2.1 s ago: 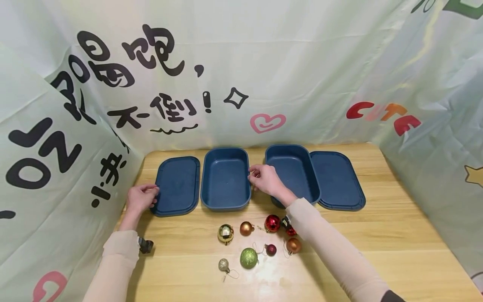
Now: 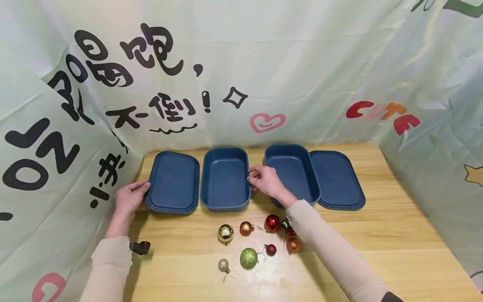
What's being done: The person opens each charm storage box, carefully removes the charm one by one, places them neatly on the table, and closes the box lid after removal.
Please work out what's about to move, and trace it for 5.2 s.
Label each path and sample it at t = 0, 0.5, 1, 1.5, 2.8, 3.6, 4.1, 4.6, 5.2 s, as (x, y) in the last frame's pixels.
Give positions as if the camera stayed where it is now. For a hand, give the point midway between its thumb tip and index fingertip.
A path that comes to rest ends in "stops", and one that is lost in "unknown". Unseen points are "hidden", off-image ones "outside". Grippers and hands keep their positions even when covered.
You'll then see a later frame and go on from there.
blue plastic box lid: (174, 182) (176, 180) (176, 175) (176, 173) (185, 175) (190, 177) (192, 162) (196, 171) (205, 177)
left hand: (151, 182) (157, 176) (156, 170) (157, 167) (176, 168) (186, 173) (191, 172) (179, 175) (189, 182)
right hand: (251, 175) (252, 175) (252, 174) (251, 173) (177, 155) (187, 159) (197, 157) (213, 158) (227, 163)

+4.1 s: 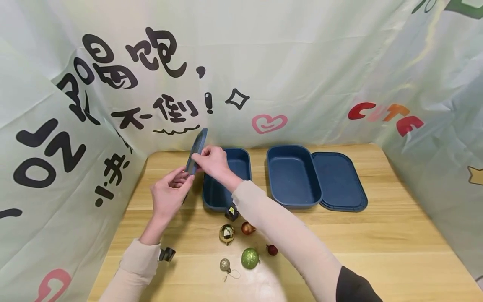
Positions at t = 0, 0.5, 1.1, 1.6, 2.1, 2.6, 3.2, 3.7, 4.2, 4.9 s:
blue plastic box lid: (194, 162) (199, 171) (208, 177) (217, 176) (226, 177) stops
left hand: (193, 172) (182, 175) (192, 182) (197, 179) (206, 178) (209, 176) (209, 177) (210, 178) (210, 178) (221, 168)
right hand: (199, 158) (215, 158) (229, 164) (243, 162) (249, 164) (250, 166) (251, 167) (251, 167) (251, 167) (260, 162)

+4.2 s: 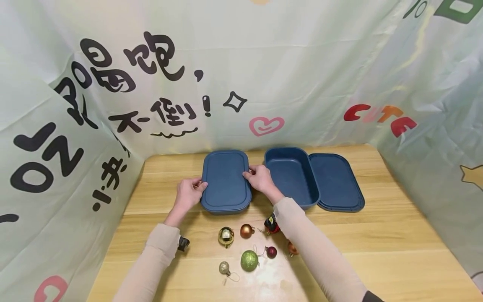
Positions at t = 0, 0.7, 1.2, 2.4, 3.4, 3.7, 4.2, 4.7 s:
blue plastic box lid: (335, 182) (335, 182) (335, 182) (335, 182) (337, 180) (337, 177) (341, 170) (341, 165)
left hand: (209, 181) (219, 170) (258, 174) (274, 180) stops
right hand: (249, 169) (258, 164) (292, 160) (362, 181) (367, 181) (367, 174) (367, 159) (364, 154)

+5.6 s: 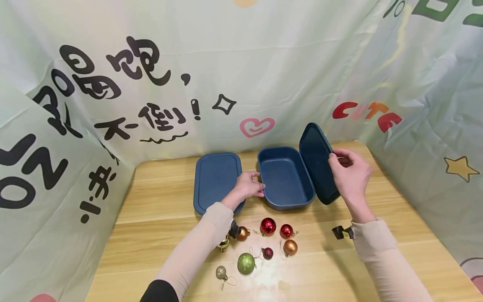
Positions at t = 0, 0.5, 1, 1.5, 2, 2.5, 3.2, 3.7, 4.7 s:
blue plastic box lid: (321, 164) (316, 163) (309, 164) (305, 174) (299, 177) (298, 176) (287, 175) stops
left hand: (267, 180) (265, 177) (282, 157) (290, 151) (285, 156) (279, 156) (268, 161) (266, 169) (266, 168)
right hand: (338, 152) (329, 153) (315, 162) (300, 175) (308, 174) (326, 179) (316, 176) stops

